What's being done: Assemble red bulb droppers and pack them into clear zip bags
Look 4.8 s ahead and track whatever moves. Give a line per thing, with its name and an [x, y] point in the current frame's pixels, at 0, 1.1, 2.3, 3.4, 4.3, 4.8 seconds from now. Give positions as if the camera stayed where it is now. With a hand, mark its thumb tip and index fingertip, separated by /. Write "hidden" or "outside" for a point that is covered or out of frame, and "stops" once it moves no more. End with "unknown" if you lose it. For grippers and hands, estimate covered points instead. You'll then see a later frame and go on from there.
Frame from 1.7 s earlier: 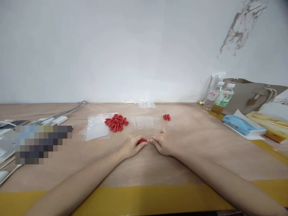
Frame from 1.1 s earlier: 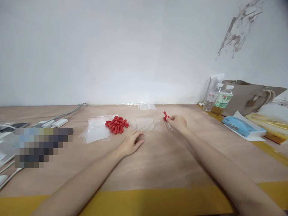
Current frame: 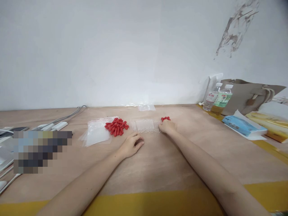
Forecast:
red rubber bulb: hidden hidden [143, 137] [142, 144] [148, 136] [164, 116]
clear glass dropper tube: hidden [158, 131] [151, 136] [151, 143] [155, 139] [166, 121]
left hand: [143, 142]/[144, 141] [123, 125]/[123, 125] [145, 139]/[144, 138] [148, 144]/[148, 145] [146, 145]/[146, 135] [144, 145]/[146, 141]
right hand: [161, 125]/[162, 122] [161, 132]/[160, 132] [156, 140]/[154, 140] [155, 141]/[154, 144] [157, 136]/[158, 141] [164, 119]/[167, 123]

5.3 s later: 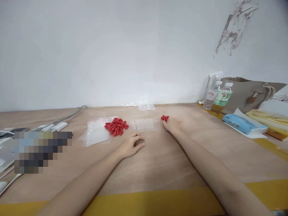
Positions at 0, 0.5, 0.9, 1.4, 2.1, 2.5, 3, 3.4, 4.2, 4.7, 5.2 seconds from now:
red rubber bulb: hidden hidden hidden hidden [143, 137] [142, 140] [143, 136] [144, 142] [144, 142] [166, 113] [169, 120]
clear glass dropper tube: hidden hidden hidden [160, 131] [160, 131] [156, 134] [151, 138] [151, 142] [151, 141] [170, 119] hidden
left hand: [144, 144]/[146, 141] [144, 144]/[146, 141] [124, 127]/[123, 129] [121, 125]/[119, 124] [140, 137]/[143, 133] [146, 140]/[147, 140] [145, 138]/[146, 138] [146, 143]/[148, 144] [147, 143]/[149, 142] [144, 143]/[145, 134] [144, 143]/[144, 135]
right hand: [164, 120]/[167, 124] [159, 123]/[161, 122] [161, 122]/[161, 125] [162, 133]/[163, 134] [164, 133]/[161, 131] [161, 136]/[157, 135] [155, 140]/[153, 139] [154, 141]/[151, 142] [153, 141]/[153, 144] [169, 120]/[170, 124] [166, 121]/[168, 124]

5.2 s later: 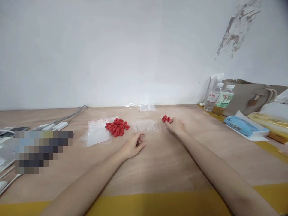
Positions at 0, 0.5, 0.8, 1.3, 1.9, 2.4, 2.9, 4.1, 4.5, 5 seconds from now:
red rubber bulb: hidden hidden hidden [113, 117] [108, 111] [140, 136] [142, 137] [143, 146] [142, 144] [161, 117]
clear glass dropper tube: hidden hidden hidden [157, 131] [156, 133] [155, 134] [151, 138] [150, 145] [150, 144] [164, 122]
left hand: [145, 144]/[145, 136] [145, 144]/[146, 137] [134, 132]/[133, 131] [116, 119]/[115, 117] [112, 112]/[111, 110] [144, 137]/[140, 136] [145, 139]/[145, 135] [148, 147]/[148, 147] [147, 146]/[148, 145] [145, 146]/[146, 142]
right hand: [167, 123]/[169, 125] [160, 125]/[161, 125] [160, 123]/[161, 125] [160, 135]/[159, 133] [160, 136]/[157, 134] [160, 136]/[156, 135] [154, 140]/[151, 139] [153, 145]/[152, 149] [151, 144]/[150, 147] [162, 120]/[165, 124]

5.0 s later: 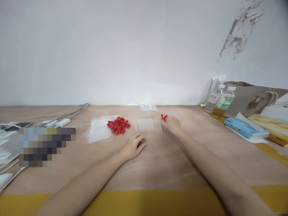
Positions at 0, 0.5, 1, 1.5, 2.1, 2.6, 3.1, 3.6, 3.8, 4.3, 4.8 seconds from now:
red rubber bulb: hidden hidden hidden hidden [133, 121] [140, 132] [142, 135] [142, 140] stops
clear glass dropper tube: hidden hidden hidden [158, 131] [158, 131] [153, 134] [151, 136] [152, 141] stops
left hand: [146, 144]/[147, 141] [146, 144]/[147, 143] [137, 132]/[135, 133] [125, 121]/[127, 120] [132, 120]/[129, 119] [144, 134]/[143, 132] [146, 136]/[147, 135] [146, 141]/[147, 142] [147, 142]/[148, 143] [147, 144]/[147, 146] [147, 143]/[148, 143]
right hand: [163, 120]/[166, 124] [162, 122]/[164, 124] [161, 122]/[162, 123] [162, 134]/[159, 131] [162, 134]/[159, 134] [158, 138]/[157, 138] [155, 141]/[155, 142] [157, 141]/[156, 143] [157, 141]/[155, 142] [155, 141]/[154, 145] [153, 141]/[154, 147]

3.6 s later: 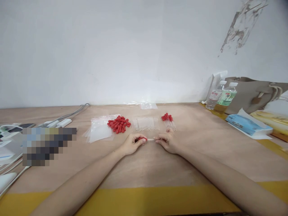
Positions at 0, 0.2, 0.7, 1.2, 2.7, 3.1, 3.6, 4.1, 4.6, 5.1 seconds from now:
clear glass dropper tube: hidden hidden hidden hidden hidden hidden [160, 128] [160, 128] [154, 132] [152, 135]
left hand: [146, 139]/[147, 140] [147, 141]/[148, 141] [147, 143]/[147, 144] [147, 142]/[148, 141] [144, 143]/[145, 141] [130, 124]/[131, 122] [128, 121]/[127, 123] [128, 121]/[128, 121] [141, 135]/[144, 133] [146, 137]/[147, 135]
right hand: [157, 140]/[156, 141] [157, 139]/[155, 141] [155, 140]/[154, 143] [153, 140]/[154, 145] [158, 123]/[159, 125] [162, 126]/[162, 127] [164, 132]/[161, 131] [164, 132]/[162, 132] [160, 136]/[158, 136] [157, 138]/[157, 140]

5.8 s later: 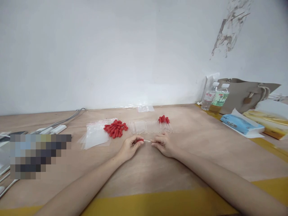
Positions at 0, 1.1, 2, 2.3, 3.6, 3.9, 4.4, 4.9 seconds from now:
red rubber bulb: [140, 141] [142, 143] [161, 120] hidden hidden hidden hidden hidden
clear glass dropper tube: hidden hidden hidden hidden [154, 133] [153, 134] [151, 136] [148, 141]
left hand: [143, 142]/[144, 141] [145, 145]/[146, 141] [142, 144]/[143, 144] [142, 144]/[143, 144] [123, 127]/[128, 128] [125, 126]/[126, 128] [139, 138]/[141, 137] [143, 142]/[143, 143]
right hand: [153, 143]/[153, 145] [154, 144]/[155, 149] [162, 123]/[164, 125] [160, 125]/[160, 127] [159, 136]/[156, 133] [159, 137]/[156, 136] [157, 138]/[155, 138] [154, 143]/[153, 145]

